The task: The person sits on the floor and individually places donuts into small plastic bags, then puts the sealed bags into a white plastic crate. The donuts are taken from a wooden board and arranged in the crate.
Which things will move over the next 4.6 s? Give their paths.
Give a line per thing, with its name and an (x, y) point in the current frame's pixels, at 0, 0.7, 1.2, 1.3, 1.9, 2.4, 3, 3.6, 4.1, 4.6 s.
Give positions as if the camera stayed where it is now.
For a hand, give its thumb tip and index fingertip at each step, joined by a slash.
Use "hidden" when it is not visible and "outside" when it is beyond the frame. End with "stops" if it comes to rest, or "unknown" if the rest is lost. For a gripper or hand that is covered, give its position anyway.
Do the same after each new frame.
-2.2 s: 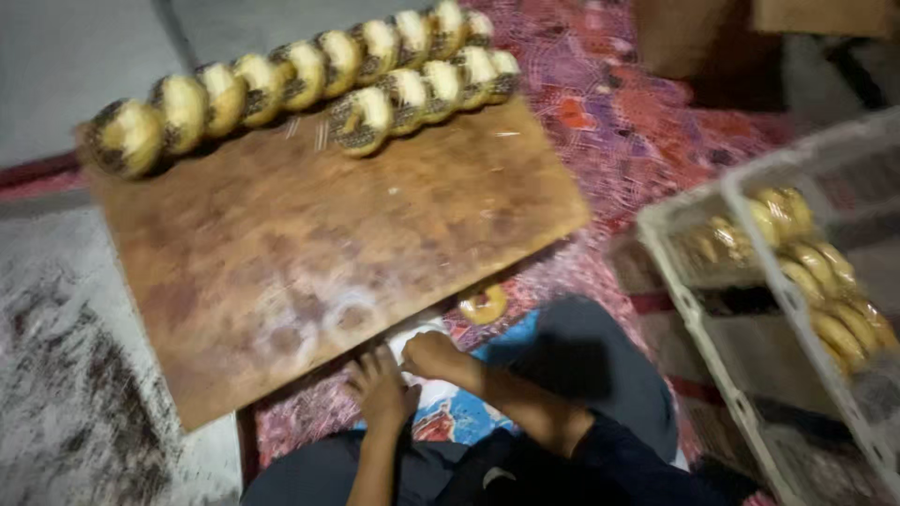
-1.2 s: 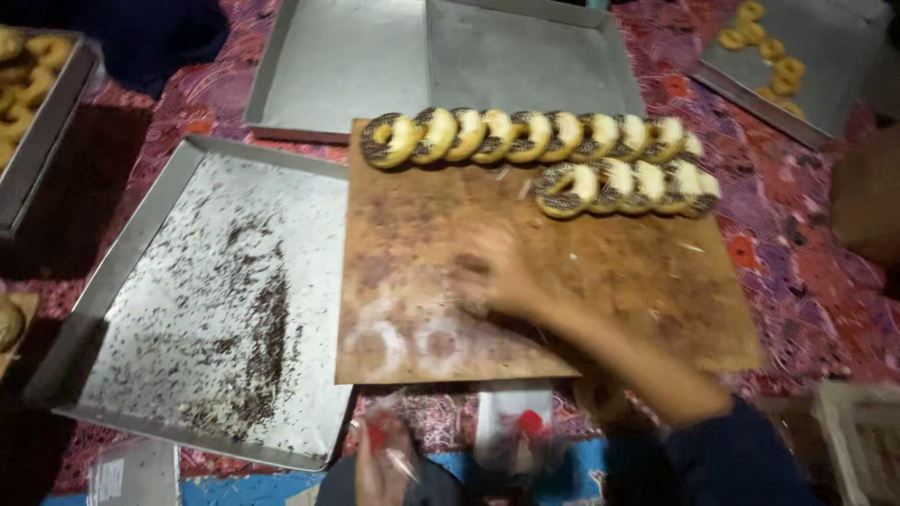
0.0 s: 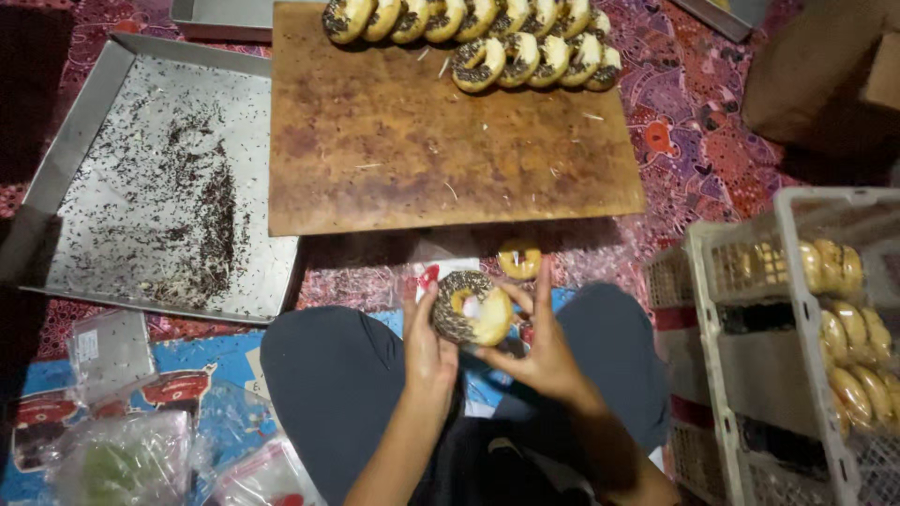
chocolate and cheese donut: (472, 309) (494, 385) (479, 432) (458, 409) (373, 363) (520, 259) stops
chocolate and cheese donut: (347, 17) (347, 17) (347, 17) (347, 17) (347, 17) (347, 17) (347, 17) (338, 169) (412, 255) (432, 278)
clear plastic bag with red logo: (442, 290) (491, 379) (477, 431) (459, 417) (374, 366) hidden hidden hidden hidden hidden
clear plastic bag with red logo: (444, 290) (444, 290) (444, 290) (444, 290) (444, 290) (446, 300) (354, 319) (305, 254) (358, 268) (412, 262)
left hand: (435, 295)/(430, 280) (465, 343)/(483, 340) (483, 418)/(495, 387) (433, 383)/(457, 350) (367, 393)/(359, 386) (445, 313)/(421, 267) (319, 302)/(331, 295) (271, 257)/(300, 241) (353, 269)/(351, 252) (410, 269)/(421, 261)
right hand: (477, 347)/(546, 259) (516, 346)/(497, 323) (500, 447)/(465, 421) (466, 424)/(453, 393) (413, 360)/(412, 348) (463, 272)/(463, 267) (396, 276)/(382, 228) (347, 208)/(372, 93) (411, 293)/(469, 198) (439, 319)/(492, 224)

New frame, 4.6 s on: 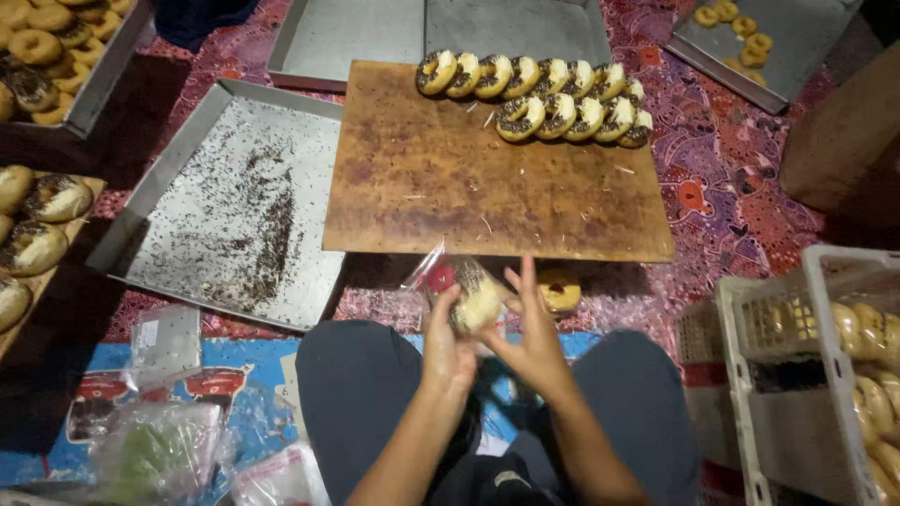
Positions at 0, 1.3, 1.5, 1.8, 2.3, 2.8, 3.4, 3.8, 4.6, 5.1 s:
chocolate and cheese donut: (558, 294) (558, 294) (558, 294) (558, 294) (620, 350) (736, 456) hidden hidden hidden hidden
chocolate and cheese donut: (471, 299) (490, 430) (424, 381) (366, 391) (557, 311) (742, 499) outside hidden hidden hidden
clear plastic bag with red logo: (453, 287) (504, 429) (424, 374) (360, 374) (571, 295) hidden hidden hidden hidden hidden
clear plastic bag with red logo: hidden (477, 330) (477, 330) (477, 330) (477, 330) (477, 330) (477, 330) (477, 330) (478, 318) (405, 246)
left hand: (451, 291)/(462, 286) (444, 385)/(469, 372) (389, 374)/(393, 368) (345, 411)/(345, 408) (540, 314)/(529, 301) (506, 381)/(517, 361) (436, 350)/(435, 335) (460, 329)/(430, 311) (450, 311)/(419, 292) (384, 253)/(403, 247)
right hand: (475, 337)/(531, 252) (492, 416)/(482, 402) (448, 352)/(437, 354) (400, 387)/(402, 388) (566, 297)/(566, 299) (784, 476)/(734, 422) outside (510, 323)/(516, 313) (481, 335)/(486, 324) (508, 163)/(531, 79)

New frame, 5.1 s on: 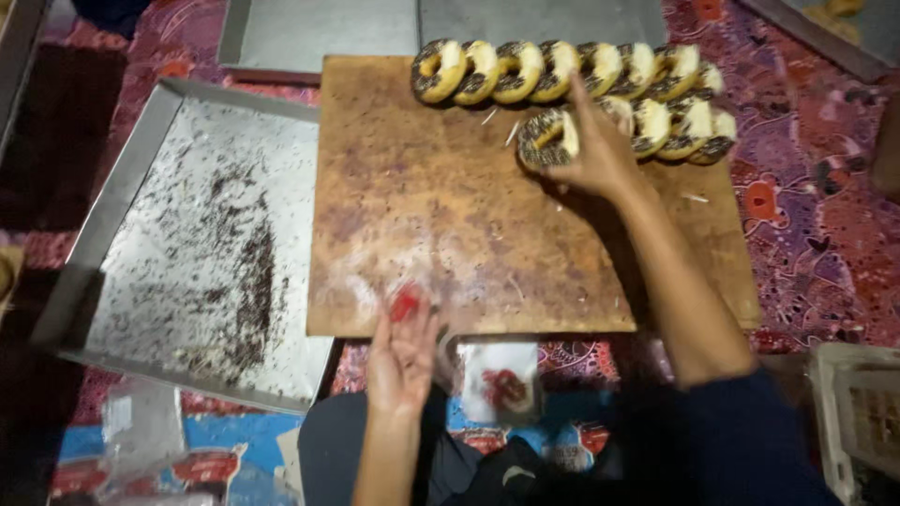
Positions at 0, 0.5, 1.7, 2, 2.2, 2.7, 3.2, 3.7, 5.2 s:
chocolate and cheese donut: (548, 141) (535, 407) outside outside (364, 499) (561, 367) (605, 364) stops
chocolate and cheese donut: (612, 118) (612, 118) (612, 118) (612, 118) (612, 118) (612, 118) (612, 118) (612, 118) outside
clear plastic bag with red logo: (405, 304) (480, 370) outside outside (368, 457) (560, 359) hidden hidden hidden
clear plastic bag with red logo: (499, 382) (499, 382) (499, 382) (499, 382) (499, 382) (499, 382) (497, 396) (409, 342) outside
left hand: (378, 317)/(403, 306) (488, 376)/(475, 353) outside outside/(469, 502) outside (476, 445)/(453, 405) (483, 404)/(457, 349) (400, 331)/(419, 318) outside
right hand: (539, 196)/(578, 82) (531, 452)/(619, 351) outside (516, 505)/(489, 487) (425, 456)/(419, 449) (554, 368)/(567, 356) (478, 391)/(479, 380) (597, 241)/(646, 150) outside

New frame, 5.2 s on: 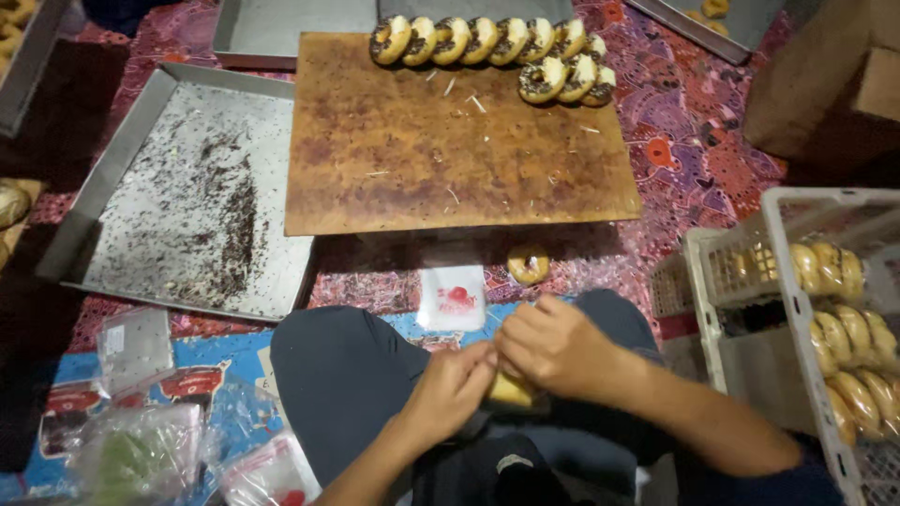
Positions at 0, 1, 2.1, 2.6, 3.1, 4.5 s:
chocolate and cheese donut: (512, 387) (349, 383) (532, 262) stops
chocolate and cheese donut: (541, 79) (541, 79) (541, 79) (539, 97) (504, 255) (500, 400)
clear plastic bag with red logo: (512, 387) (349, 390) hidden hidden hidden hidden
clear plastic bag with red logo: (453, 298) (453, 298) (457, 289) (406, 242) (469, 224) (506, 405)
left hand: (480, 356)/(491, 360) (329, 420)/(326, 415) (445, 288)/(408, 261) (387, 236)/(408, 235) (453, 227)/(465, 214) (474, 343)/(496, 324)
right hand: (519, 331)/(516, 312) (378, 376)/(386, 373) (451, 295)/(450, 290) (526, 126)/(557, 41) (506, 282)/(564, 209) (496, 405)/(485, 377)

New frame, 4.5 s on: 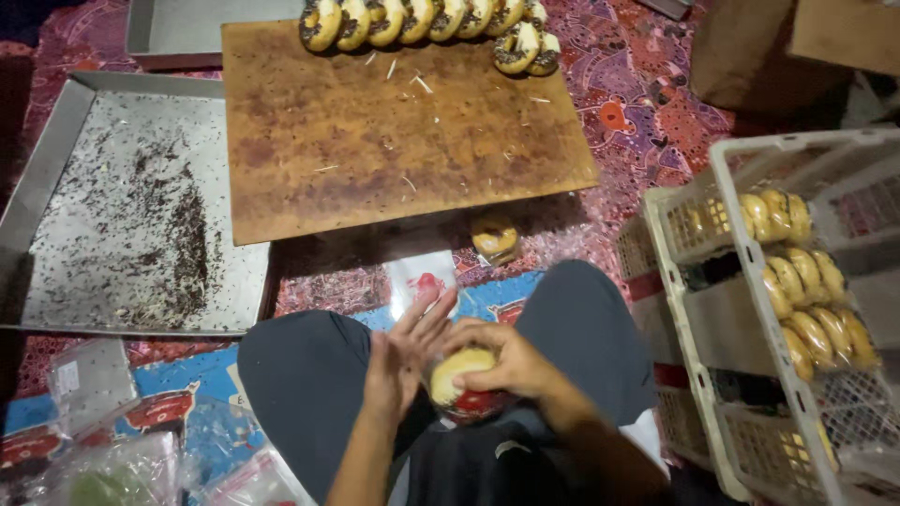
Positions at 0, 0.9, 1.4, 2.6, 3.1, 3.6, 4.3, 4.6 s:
chocolate and cheese donut: (494, 238) (563, 275) (621, 305) hidden hidden hidden hidden hidden
chocolate and cheese donut: (467, 382) (490, 257) (594, 355) (745, 315) hidden hidden hidden hidden
clear plastic bag with red logo: (470, 389) (493, 247) hidden hidden hidden hidden hidden hidden
clear plastic bag with red logo: (423, 284) (423, 284) (423, 284) (423, 284) (423, 284) (423, 284) (436, 285) (420, 259)
left hand: (430, 331)/(451, 308) (467, 260)/(459, 252) (556, 380)/(558, 320) (432, 356)/(440, 318) (422, 351)/(421, 322) (430, 309)/(404, 272) (429, 303)/(387, 267) (381, 268)/(405, 268)
right hand: (461, 390)/(449, 362) (488, 239)/(496, 241) (619, 344)/(611, 286) (743, 329)/(809, 272) (765, 204)/(773, 205) (503, 291)/(496, 283) (421, 285)/(434, 284) (494, 247)/(494, 195)

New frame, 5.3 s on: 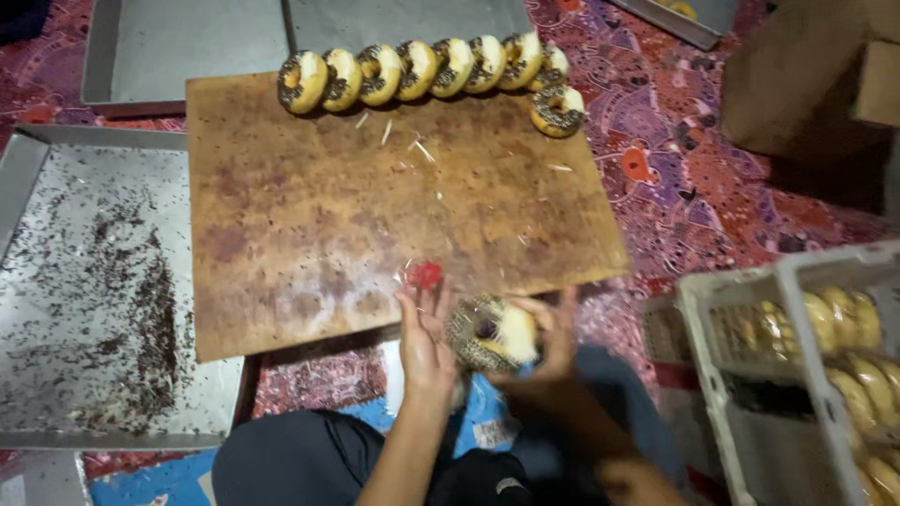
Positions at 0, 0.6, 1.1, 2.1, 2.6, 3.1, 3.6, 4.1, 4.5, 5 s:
chocolate and cheese donut: (494, 336) (478, 368) outside outside outside (507, 339) stops
chocolate and cheese donut: (557, 111) (557, 111) (557, 111) (557, 111) (557, 111) (557, 111) (557, 111) (545, 118) (495, 342) (460, 388)
clear plastic bag with red logo: (425, 281) (481, 395) outside outside outside hidden hidden hidden hidden hidden
clear plastic bag with red logo: hidden (426, 413) (426, 413) (426, 413) (426, 413) (417, 387) (421, 346) (399, 285) (467, 335) (458, 442)
left hand: (395, 297)/(421, 279) (468, 364)/(472, 346) (499, 489)/(505, 470) outside/(414, 494) outside (429, 403)/(402, 352) (385, 393)/(355, 375) (359, 314)/(384, 306) (405, 328)/(435, 303) (446, 380)/(444, 358)
right hand: (486, 362)/(577, 276) (516, 413)/(557, 372) (550, 466)/(551, 446) outside (360, 489)/(364, 471) (446, 354)/(445, 334) (443, 408)/(412, 373) (529, 155)/(585, 68) (493, 386)/(551, 286) (477, 422)/(588, 366)

